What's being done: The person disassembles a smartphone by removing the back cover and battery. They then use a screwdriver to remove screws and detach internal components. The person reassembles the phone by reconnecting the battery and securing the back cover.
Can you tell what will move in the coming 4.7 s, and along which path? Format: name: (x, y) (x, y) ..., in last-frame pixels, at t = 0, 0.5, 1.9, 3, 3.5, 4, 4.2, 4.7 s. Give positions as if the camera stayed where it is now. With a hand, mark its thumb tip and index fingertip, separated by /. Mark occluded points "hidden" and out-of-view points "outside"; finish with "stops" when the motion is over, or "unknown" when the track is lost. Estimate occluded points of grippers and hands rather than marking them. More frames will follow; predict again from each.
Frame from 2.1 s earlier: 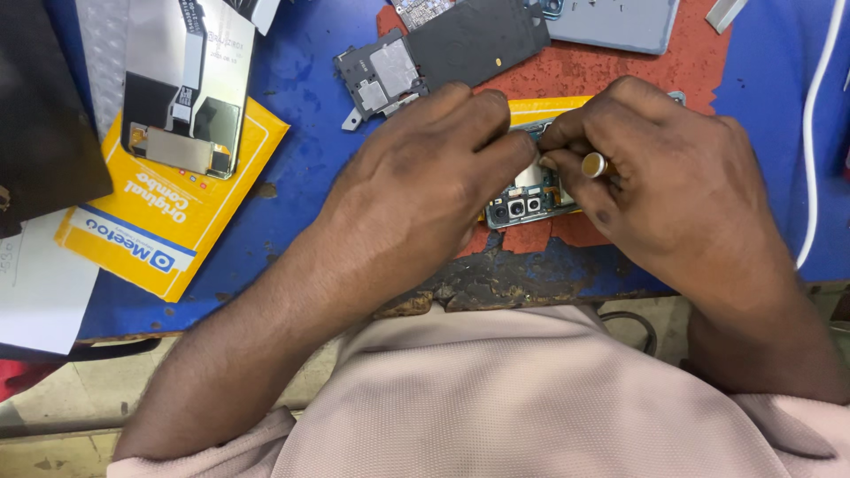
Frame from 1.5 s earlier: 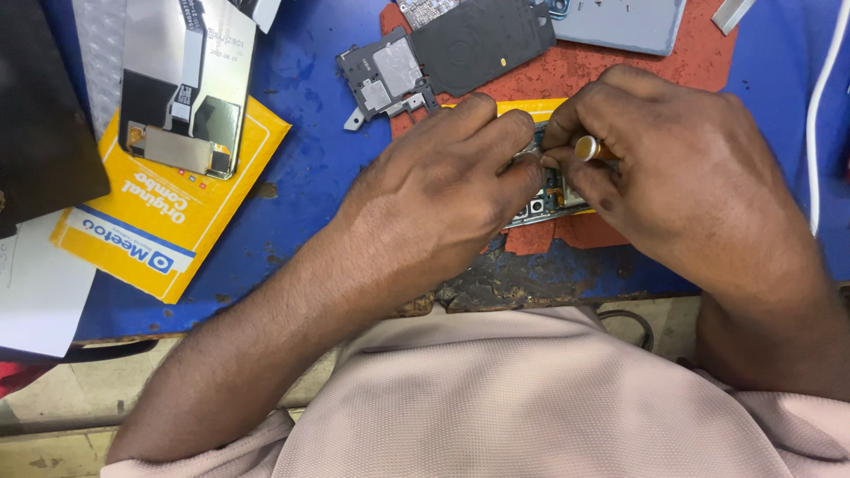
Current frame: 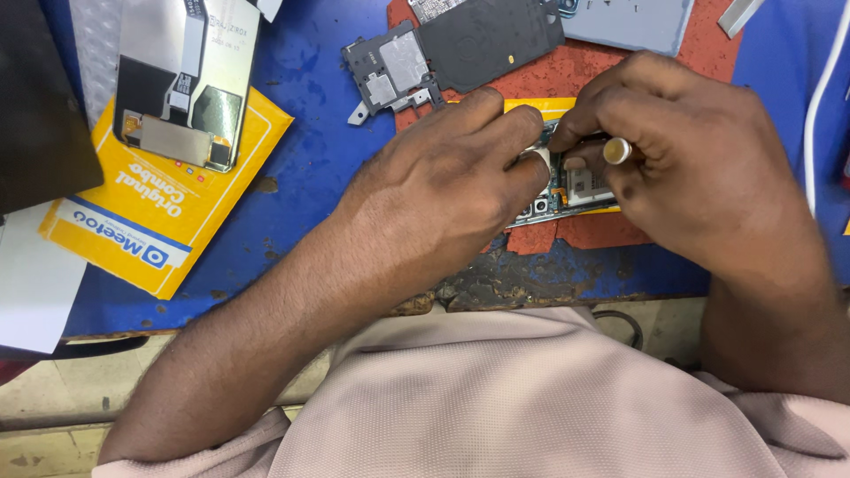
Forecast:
gold precision screwdriver: (624, 151) (644, 145) (650, 160) (648, 164) (669, 157) (752, 131) (791, 124) (812, 110)
left hand: (508, 195)/(512, 181) (507, 195)/(507, 187) (509, 215)/(557, 175) (503, 217)/(556, 178) (504, 216)/(551, 167) (505, 215)/(553, 166) (511, 210)/(562, 165) (512, 204)/(563, 157)
right hand: (606, 144)/(574, 127) (620, 152)/(596, 132) (627, 151)/(611, 135) (629, 154)/(609, 137) (634, 141)/(619, 130) (679, 116)/(681, 117) (683, 115)/(701, 119) (705, 101)/(723, 96)

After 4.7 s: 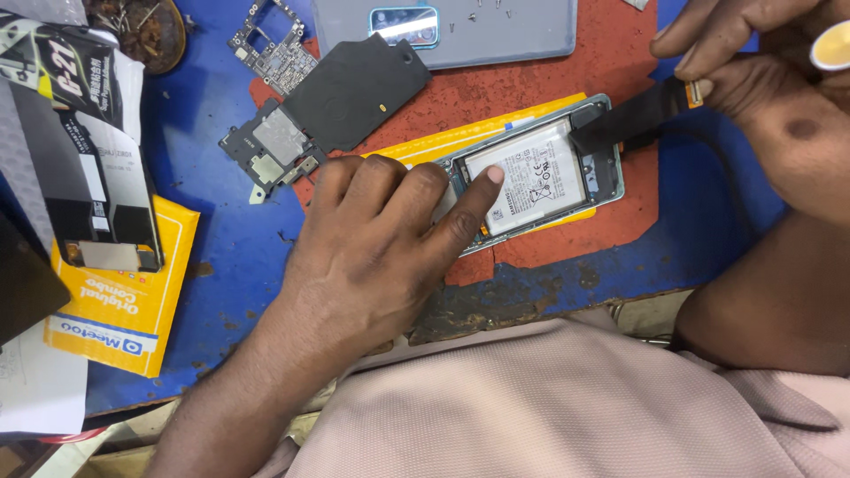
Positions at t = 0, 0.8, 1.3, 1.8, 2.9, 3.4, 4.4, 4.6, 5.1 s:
gold precision screwdriver: (833, 50) (777, 73) (767, 80) (748, 122) (620, 201) (550, 267) (573, 259) (563, 260) (556, 247)
left hand: (447, 237)/(491, 179) (493, 216)/(557, 153) (487, 222)/(550, 156) (440, 255)/(494, 182) (365, 201)/(400, 158) (379, 201)/(397, 170) (384, 219)/(399, 185) stops
right hand: (688, 61)/(705, 53) (681, 70)/(677, 92) (673, 67)/(680, 87) (652, 92)/(652, 89) (535, 155)/(524, 151) (501, 236)/(468, 211) (516, 222)/(481, 204) (520, 234)/(475, 208) (515, 227)/(475, 201)

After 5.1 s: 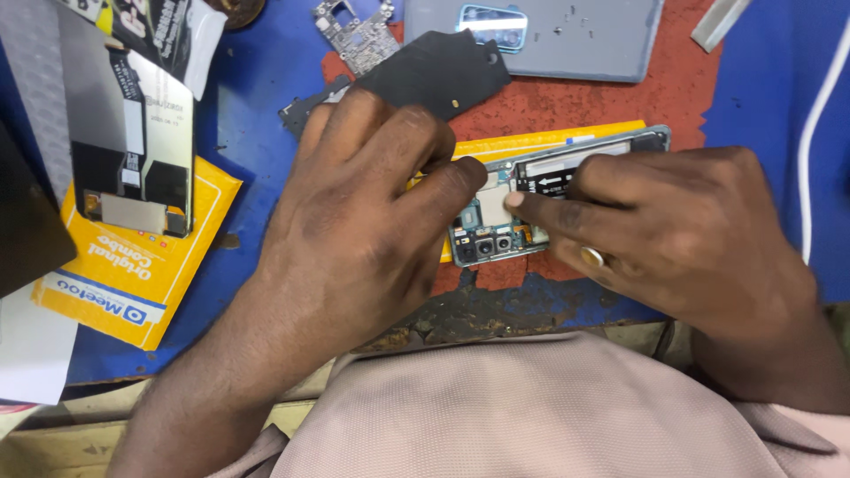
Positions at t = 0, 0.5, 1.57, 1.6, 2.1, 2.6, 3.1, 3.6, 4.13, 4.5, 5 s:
gold precision screwdriver: (594, 258) (606, 251) (591, 256) (599, 259) (600, 265) (695, 213) (593, 214) (584, 228) (685, 208) (706, 212) (802, 194)
left hand: (442, 205)/(471, 180) (431, 207)/(470, 172) (426, 170)/(470, 127) (427, 166)/(472, 125) (451, 183)/(500, 105) (519, 202)/(536, 122) (460, 264)/(506, 204) (461, 278)/(503, 208) (483, 259)/(517, 196) (471, 253)/(520, 194) (480, 259)/(521, 197)
right hand: (550, 235)/(520, 205) (558, 223)/(529, 195) (546, 225)/(525, 195) (548, 221)/(527, 193) (543, 238)/(529, 197) (564, 185)/(580, 157) (543, 171)/(568, 146) (539, 187)/(549, 169) (596, 125)/(648, 127) (609, 127)/(663, 129) (672, 109)/(740, 108)

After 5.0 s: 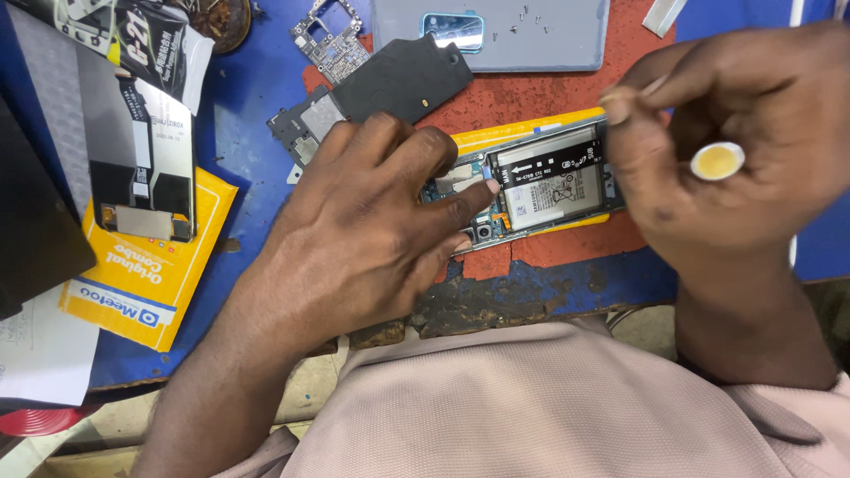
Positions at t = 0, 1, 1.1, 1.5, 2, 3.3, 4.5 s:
gold precision screwdriver: (716, 162) outside outside outside (779, 96) (770, 81) (770, 81)
black motherboard cover with charging coil sheet: (371, 97) (371, 97) (369, 89) (356, 81) (356, 111) (585, 159) (574, 166)
small flat metal blade: (296, 174) hidden hidden hidden hidden (581, 119) hidden
left hand: (453, 257)/(484, 194) (353, 128)/(342, 72) (353, 151)/(311, 48) (344, 172)/(290, 36) (336, 161)/(261, 26) (447, 193)/(445, 160) (296, 180)/(282, 195)
right hand: (612, 101)/(667, 93) (804, 50)/(819, 38) (820, 45)/(835, 26) (823, 53)/(832, 15) (748, 91)/(778, 69) (544, 215)/(576, 171) (557, 216)/(566, 182)

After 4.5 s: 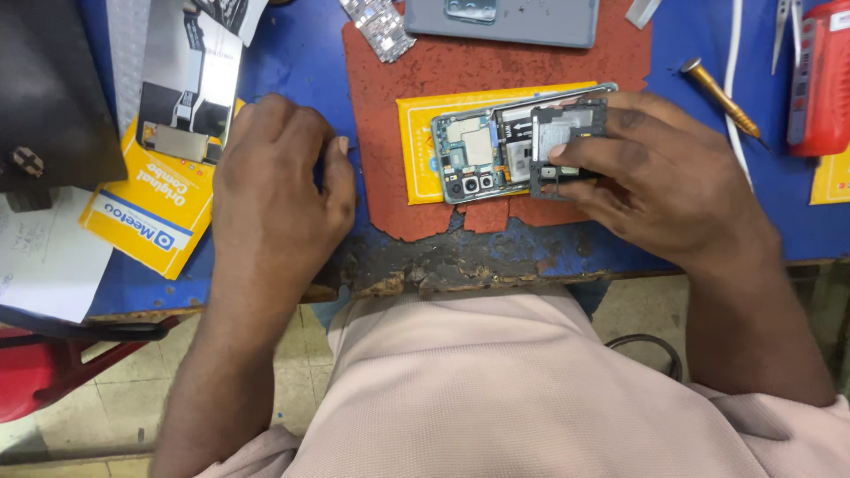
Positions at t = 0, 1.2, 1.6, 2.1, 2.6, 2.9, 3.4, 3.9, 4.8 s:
black motherboard cover with charging coil sheet: (568, 146) (528, 147) (525, 146) (536, 145) (515, 148) (511, 149) stops
left hand: (339, 137)/(326, 146) (486, 219)/(488, 162) (483, 210)/(487, 159) (490, 228)/(487, 162) (463, 211)/(437, 135) (483, 206)/(477, 148) (477, 201)/(472, 118) (475, 206)/(463, 123) (465, 201)/(461, 122)
right hand: (553, 189)/(564, 146) (529, 206)/(528, 161) (534, 194)/(524, 161) (536, 195)/(531, 123) (533, 200)/(525, 149) (514, 206)/(508, 172) (512, 210)/(506, 173) (503, 228)/(499, 177) (508, 233)/(511, 184)

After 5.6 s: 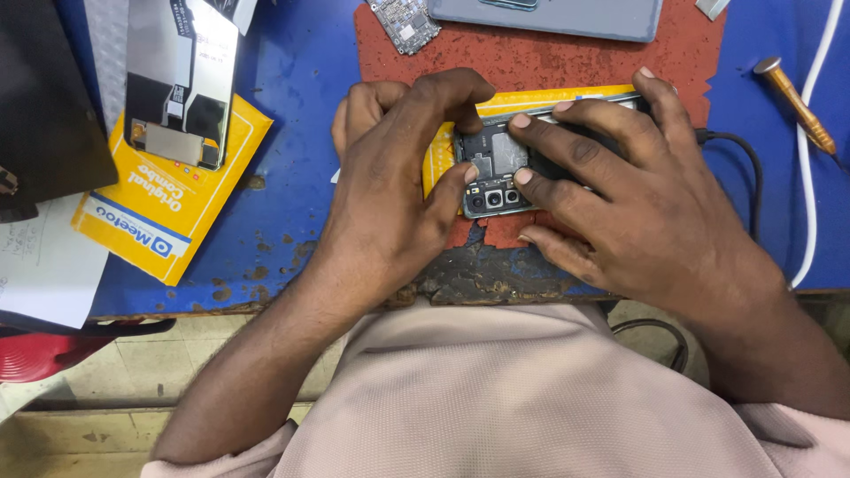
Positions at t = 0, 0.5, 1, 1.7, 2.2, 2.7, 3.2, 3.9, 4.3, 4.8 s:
opened smartphone: (558, 155) (567, 158) (556, 160) (558, 154) (567, 152) (570, 146) (569, 142) (571, 145) (580, 135) (598, 77)
black motherboard cover with charging coil sheet: (538, 157) (548, 158) (534, 160) (539, 154) (546, 151) (550, 145) (546, 144) (553, 146) (549, 127) hidden
left hand: (470, 175)/(483, 95) (472, 191)/(473, 87) (466, 189)/(459, 81) (468, 193)/(489, 142) (503, 213)/(507, 125) (510, 217)/(530, 145) (509, 220)/(528, 145) (517, 219)/(532, 140) (543, 173)/(541, 106) (550, 103)/(555, 69)
right hand: (526, 243)/(533, 186) (504, 244)/(491, 169) (502, 246)/(486, 169) (539, 230)/(533, 182) (583, 200)/(590, 167) (584, 211)/(596, 168) (573, 210)/(579, 169) (582, 208)/(591, 149) (627, 146)/(624, 118) (624, 120)/(666, 28)

